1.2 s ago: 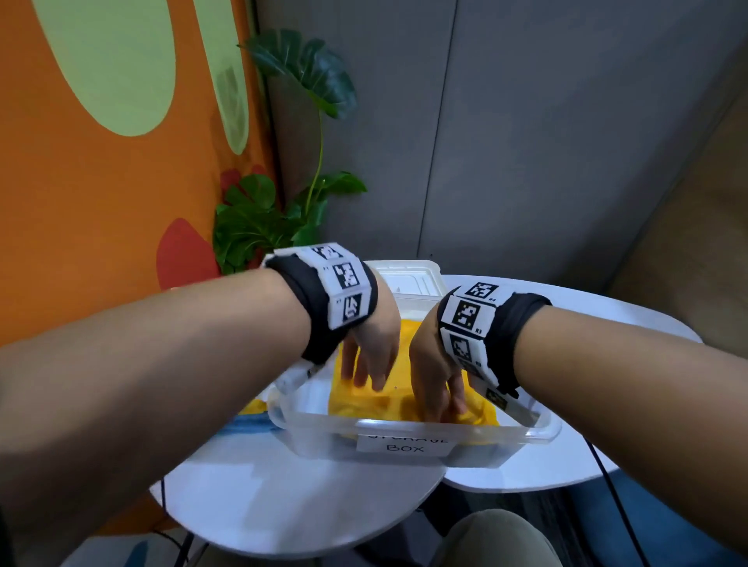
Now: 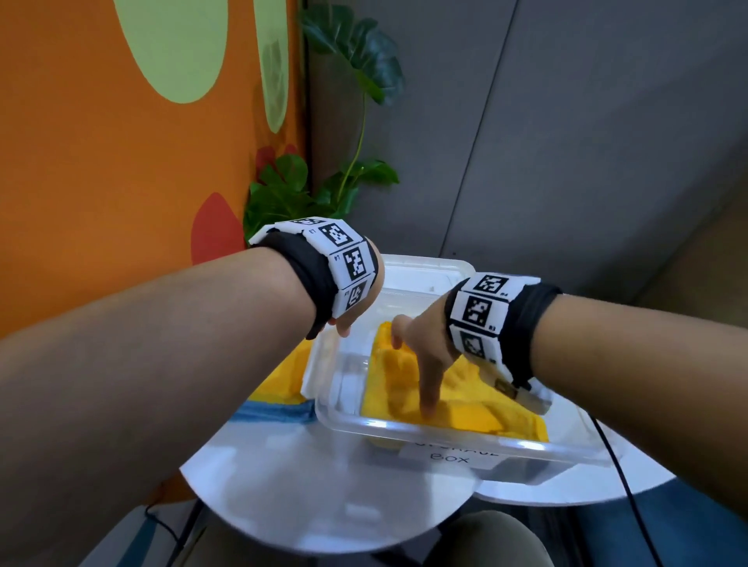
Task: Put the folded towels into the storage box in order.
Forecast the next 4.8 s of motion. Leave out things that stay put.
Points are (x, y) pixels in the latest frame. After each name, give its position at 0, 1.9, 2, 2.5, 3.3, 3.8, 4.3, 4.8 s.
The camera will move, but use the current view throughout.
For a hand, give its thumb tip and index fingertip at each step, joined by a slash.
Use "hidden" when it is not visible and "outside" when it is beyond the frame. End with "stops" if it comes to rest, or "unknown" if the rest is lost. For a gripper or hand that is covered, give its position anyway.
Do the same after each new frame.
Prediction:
folded yellow towel: (284, 376) (254, 335) (257, 333) (241, 296) (265, 115) (297, 228) (402, 291) (465, 363)
right hand: (428, 412)/(415, 342) (312, 319)/(324, 300) (314, 307)/(325, 295) (286, 280)/(318, 282) (307, 157)/(325, 169) (360, 215)/(371, 215) (459, 258)/(465, 248) (535, 352)/(535, 345)

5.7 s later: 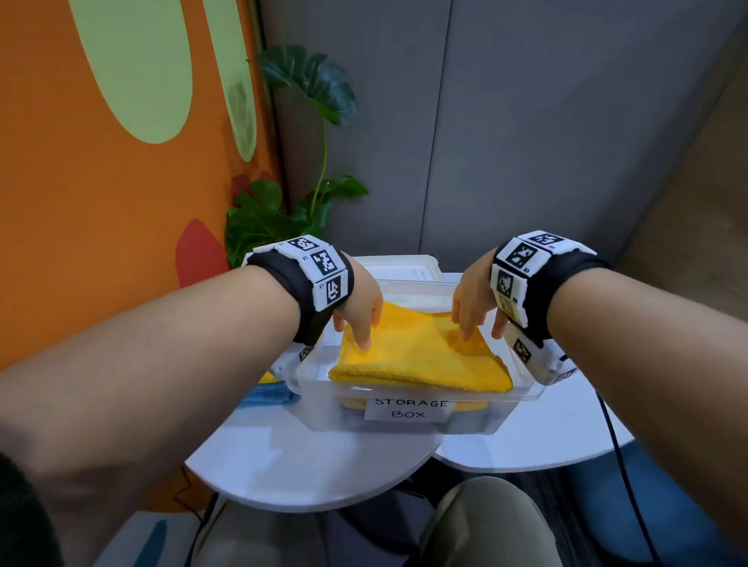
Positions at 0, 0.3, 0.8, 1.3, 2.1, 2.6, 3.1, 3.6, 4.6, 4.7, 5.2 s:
folded yellow towel: (418, 351) (419, 352) (419, 347) (418, 343) (384, 353) (395, 351) (407, 348) (399, 353) (357, 327) (355, 326) (401, 343)

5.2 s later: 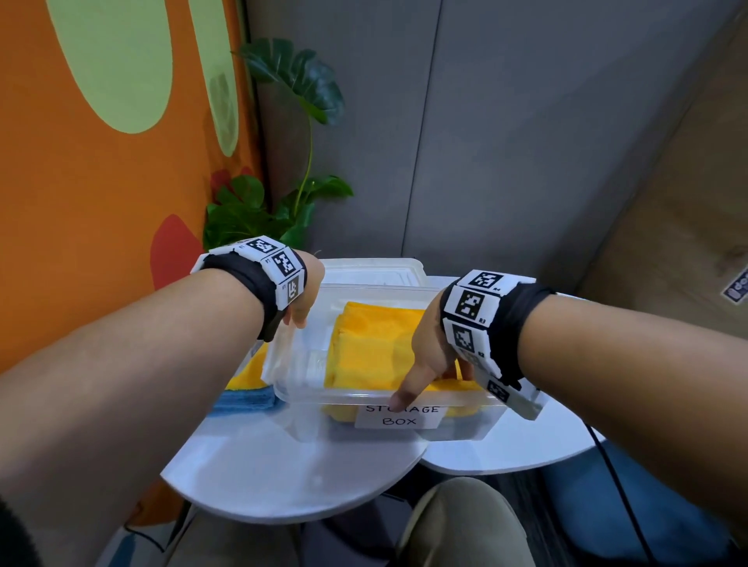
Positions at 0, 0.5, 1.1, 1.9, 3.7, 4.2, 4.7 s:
folded yellow towel: (392, 348) (390, 348) (382, 347) (348, 338) hidden hidden hidden
folded yellow towel: (250, 371) (250, 371) (250, 371) (250, 371) (194, 262) (195, 174) (251, 244)
left hand: (305, 319)/(300, 301) (304, 320)/(298, 301) (303, 319)/(298, 301) (306, 318)/(301, 301) (186, 212)/(193, 196) (151, 118)/(163, 86) (201, 197)/(188, 182)
right hand: (390, 407)/(438, 385) (386, 406)/(439, 397) (384, 409)/(409, 391) (333, 443)/(357, 417) (222, 222)/(256, 257) unknown

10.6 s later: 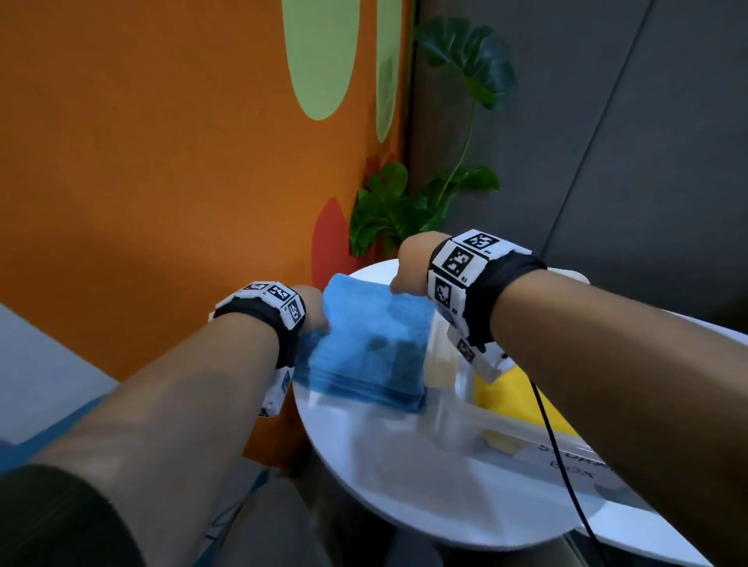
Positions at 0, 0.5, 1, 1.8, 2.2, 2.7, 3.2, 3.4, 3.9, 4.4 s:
folded blue towel: (368, 339) (367, 334) (377, 300) (499, 187) (604, 319) (609, 377) (603, 384) (596, 385) (580, 383) (586, 379)
right hand: (396, 281)/(405, 268) (393, 279)/(410, 280) (423, 273)/(452, 279) (569, 196)/(557, 208) unknown

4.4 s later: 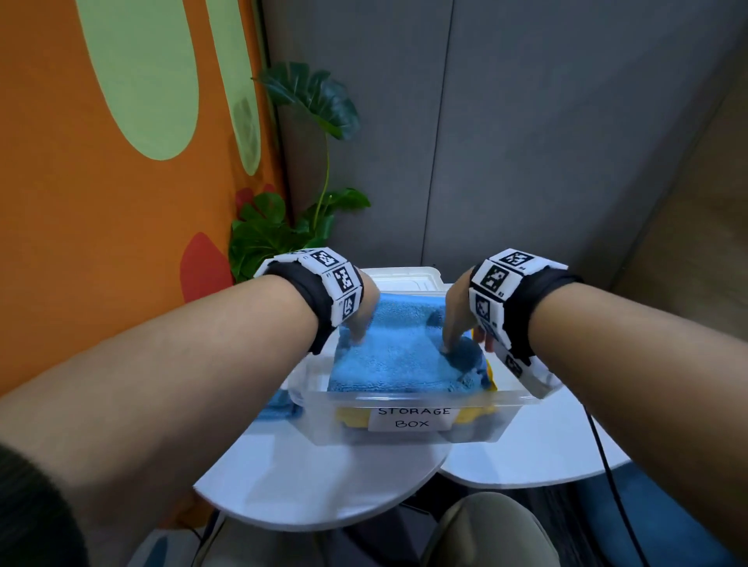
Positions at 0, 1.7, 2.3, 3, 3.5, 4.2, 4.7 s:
folded blue towel: (407, 348) (410, 350) (409, 351) (352, 370) stops
folded blue towel: (278, 404) (278, 404) (278, 404) (278, 404) (278, 404) (212, 309) (248, 177)
left hand: (356, 353)/(342, 322) (370, 392)/(361, 347) (370, 398)/(361, 346) (289, 293)/(282, 292) unknown
right hand: (448, 354)/(466, 333) (470, 374)/(460, 343) (466, 372)/(459, 347) (345, 299)/(359, 303) unknown

